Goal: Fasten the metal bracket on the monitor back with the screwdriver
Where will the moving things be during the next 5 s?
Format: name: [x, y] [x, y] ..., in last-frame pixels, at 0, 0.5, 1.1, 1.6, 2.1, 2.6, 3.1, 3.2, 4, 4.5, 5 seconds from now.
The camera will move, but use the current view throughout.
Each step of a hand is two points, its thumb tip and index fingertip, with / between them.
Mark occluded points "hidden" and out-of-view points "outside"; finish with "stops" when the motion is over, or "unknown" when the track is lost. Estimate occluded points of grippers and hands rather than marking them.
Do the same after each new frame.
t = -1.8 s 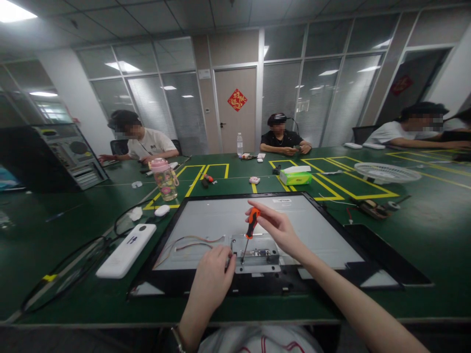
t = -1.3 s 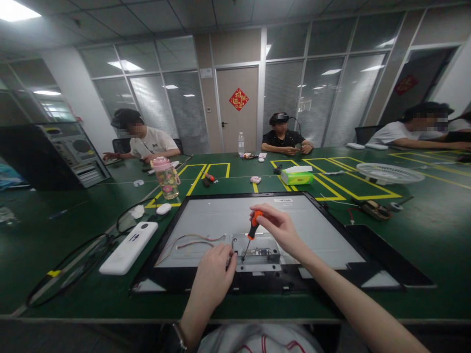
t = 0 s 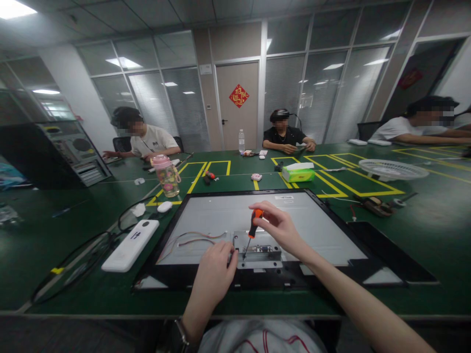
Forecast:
right hand: [255, 219]/[248, 208] [259, 214]/[251, 211] [258, 216]/[249, 206] [257, 217]/[249, 205] [255, 218]/[249, 207] [258, 214]/[251, 207] [259, 216]/[254, 214] [260, 213]/[252, 208] stops

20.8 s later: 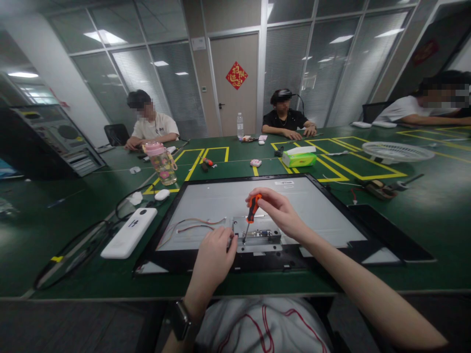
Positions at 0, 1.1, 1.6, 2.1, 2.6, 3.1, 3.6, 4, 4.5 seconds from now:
right hand: [258, 201]/[251, 196] [253, 212]/[247, 194] [254, 208]/[245, 189] [254, 204]/[247, 190] [259, 199]/[248, 186] [258, 200]/[248, 189] stops

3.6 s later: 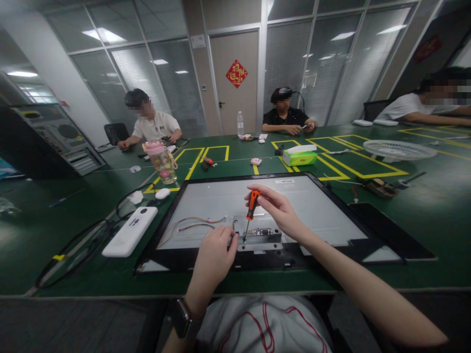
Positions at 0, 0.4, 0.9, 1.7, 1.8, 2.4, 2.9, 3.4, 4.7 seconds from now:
right hand: [259, 199]/[248, 189] [259, 199]/[248, 189] [259, 198]/[248, 189] [258, 199]/[248, 188] [258, 199]/[248, 188] [258, 199]/[247, 189] [258, 198]/[248, 189] [258, 198]/[248, 189] [262, 197]/[256, 194]

